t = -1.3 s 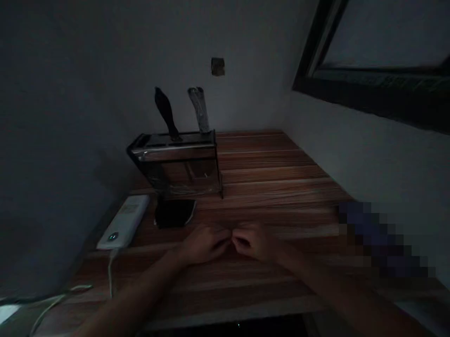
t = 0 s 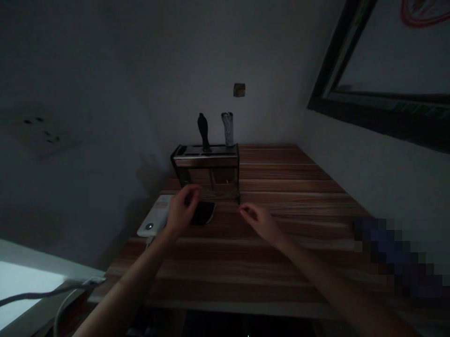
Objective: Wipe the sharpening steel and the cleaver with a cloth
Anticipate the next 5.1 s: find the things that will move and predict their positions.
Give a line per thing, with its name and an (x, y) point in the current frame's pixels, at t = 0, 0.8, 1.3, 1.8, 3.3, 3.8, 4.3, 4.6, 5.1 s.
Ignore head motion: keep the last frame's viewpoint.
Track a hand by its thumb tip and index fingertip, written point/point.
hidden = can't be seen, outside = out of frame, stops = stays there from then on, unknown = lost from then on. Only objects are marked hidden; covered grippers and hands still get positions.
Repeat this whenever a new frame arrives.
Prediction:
metal and clear plastic knife rack: (208, 172) (209, 172) (214, 169) (243, 166) (266, 185) stops
black-handled sharpening steel: (205, 141) (205, 141) (214, 138) (245, 130) (269, 151) stops
black and white cloth: (202, 213) (202, 213) (202, 213) (202, 213) (202, 213) (202, 213) (216, 225) (239, 227) (268, 229)
cleaver with wrapped handle: (228, 129) (228, 130) (238, 128) (275, 117) (299, 139) stops
left hand: (198, 193)/(202, 190) (184, 171)/(188, 164) (192, 166)/(193, 157) (215, 165)/(213, 148) (235, 186)/(229, 163) unknown
right hand: (241, 211)/(239, 214) (231, 177)/(233, 155) (236, 173)/(239, 154) (266, 169)/(267, 153) (288, 188)/(288, 176) (292, 188)/(287, 174) (295, 189)/(289, 171) (295, 188)/(290, 170) (327, 188)/(314, 189)

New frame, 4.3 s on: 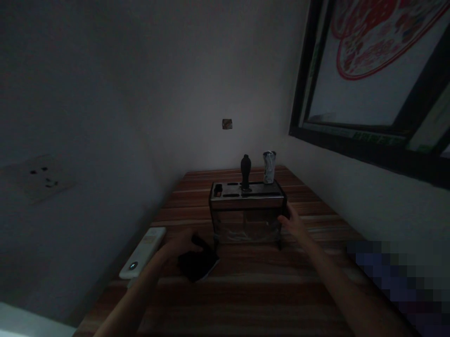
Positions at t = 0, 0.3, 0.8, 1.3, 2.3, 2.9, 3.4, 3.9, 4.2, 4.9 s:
black-handled sharpening steel: (245, 179) (245, 179) (245, 179) (245, 179) (251, 166) (257, 144) (263, 121) (236, 207) (238, 240) (224, 248)
black and white cloth: (198, 261) (206, 263) (243, 266) (240, 264) (239, 262) (241, 267) (241, 269) (239, 268) (229, 254) (226, 249)
left hand: (202, 248)/(201, 239) (206, 247)/(207, 244) (236, 261)/(237, 248) (232, 249)/(237, 244) (231, 247)/(240, 247) (234, 248)/(240, 247) (235, 249)/(241, 249) (230, 248)/(237, 246) (219, 239)/(224, 236) (209, 236)/(225, 232)
right hand: (278, 215)/(274, 196) (278, 214)/(275, 196) (306, 213)/(296, 214) (263, 251)/(268, 266) (230, 182)/(239, 191) unknown

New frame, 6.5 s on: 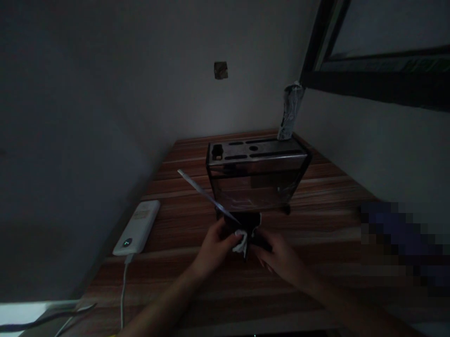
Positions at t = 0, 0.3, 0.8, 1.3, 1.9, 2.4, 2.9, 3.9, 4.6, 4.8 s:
black and white cloth: (242, 232) (242, 235) (240, 232) (230, 227) (187, 201) (176, 198) (194, 208) (242, 232) (211, 212) (194, 203)
left hand: (244, 233)/(240, 224) (248, 235)/(243, 224) (244, 230)/(240, 221) (234, 221)/(229, 217) (185, 195)/(185, 194) (174, 194)/(174, 198) (191, 202)/(189, 202) (244, 231)/(239, 221) (209, 205)/(209, 204) (191, 197)/(192, 194)
right hand: (247, 246)/(247, 245) (248, 250)/(244, 245) (250, 248)/(244, 243) (244, 244)/(241, 237) (245, 244)/(248, 248) (244, 246)/(245, 247) (246, 245)/(245, 244) (254, 244)/(244, 231) (247, 241)/(245, 236) (247, 241)/(246, 240)

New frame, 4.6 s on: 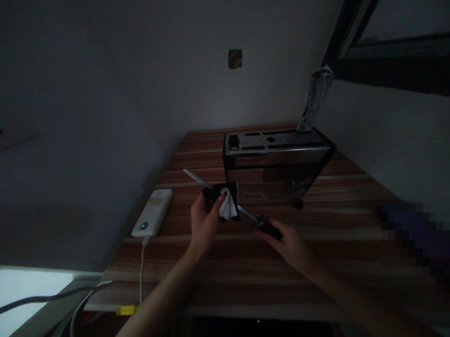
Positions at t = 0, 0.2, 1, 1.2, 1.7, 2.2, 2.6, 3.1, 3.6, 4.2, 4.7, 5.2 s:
black-handled sharpening steel: (240, 209) (238, 208) (237, 210) (239, 210) (236, 206) (237, 205) (237, 204) (235, 211) (232, 213) (239, 210) (237, 206) (231, 204)
black and white cloth: (224, 201) (208, 192) (203, 191) (216, 198) (251, 223) (252, 222) (243, 215) (202, 190) (185, 186) (227, 205) (252, 224) (249, 222)
left hand: (223, 195)/(222, 194) (205, 186)/(206, 184) (201, 186)/(202, 184) (214, 192)/(214, 190) (253, 219)/(249, 216) (254, 218)/(249, 214) (244, 209)/(241, 207) (199, 185)/(200, 185) (184, 181)/(184, 188) (228, 199)/(226, 198) (256, 222)/(250, 215) (252, 218)/(249, 215)
right hand: (258, 232)/(256, 228) (258, 233)/(257, 231) (257, 233)/(256, 234) (258, 233)/(257, 234) (262, 235)/(254, 223) (262, 234)/(253, 222) (258, 232)/(253, 226) (255, 236)/(253, 236) (254, 237)/(255, 240) (257, 235)/(255, 235) (260, 236)/(253, 225) (259, 235)/(252, 226)

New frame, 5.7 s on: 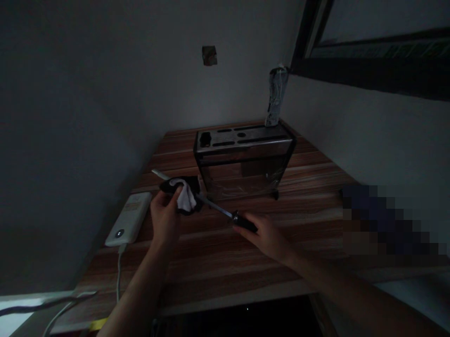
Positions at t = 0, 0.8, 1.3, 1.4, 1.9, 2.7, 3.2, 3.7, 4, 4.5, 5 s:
black and white cloth: (184, 195) (181, 192) (230, 219) (231, 219) (230, 219) (179, 195) (161, 189) (194, 202) (222, 215) (230, 221) (218, 214)
left hand: (183, 187)/(182, 190) (179, 189)/(178, 190) (232, 215)/(227, 210) (234, 217)/(229, 210) (231, 215)/(227, 211) (177, 188)/(176, 190) (159, 184)/(159, 193) (194, 195)/(192, 195) (224, 211)/(220, 209) (233, 218)/(228, 211) (219, 208)/(215, 207)

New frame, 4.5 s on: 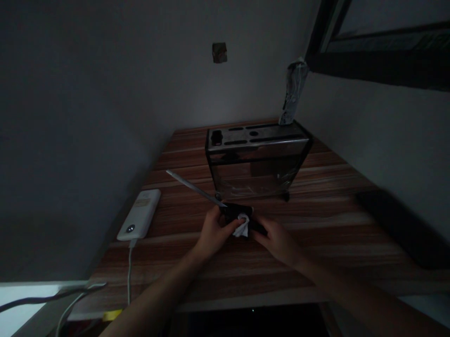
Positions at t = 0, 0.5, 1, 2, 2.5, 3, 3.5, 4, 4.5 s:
black and white cloth: (239, 221) (227, 213) (182, 190) (213, 204) (239, 219) (228, 213) (182, 187) (174, 185) (214, 203)
left hand: (243, 218)/(237, 212) (229, 207)/(224, 206) (179, 184)/(178, 186) (215, 198)/(212, 199) (244, 216)/(237, 211) (230, 207)/(226, 206) (182, 183)/(182, 186) (176, 182)/(173, 188) (216, 198)/(213, 197)
right hand: (249, 232)/(241, 224) (244, 229)/(244, 229) (243, 230)/(243, 230) (245, 230)/(245, 231) (250, 231)/(243, 224) (246, 228)/(245, 228) (245, 229)/(244, 230) (245, 231)/(244, 230) (245, 228)/(247, 232)

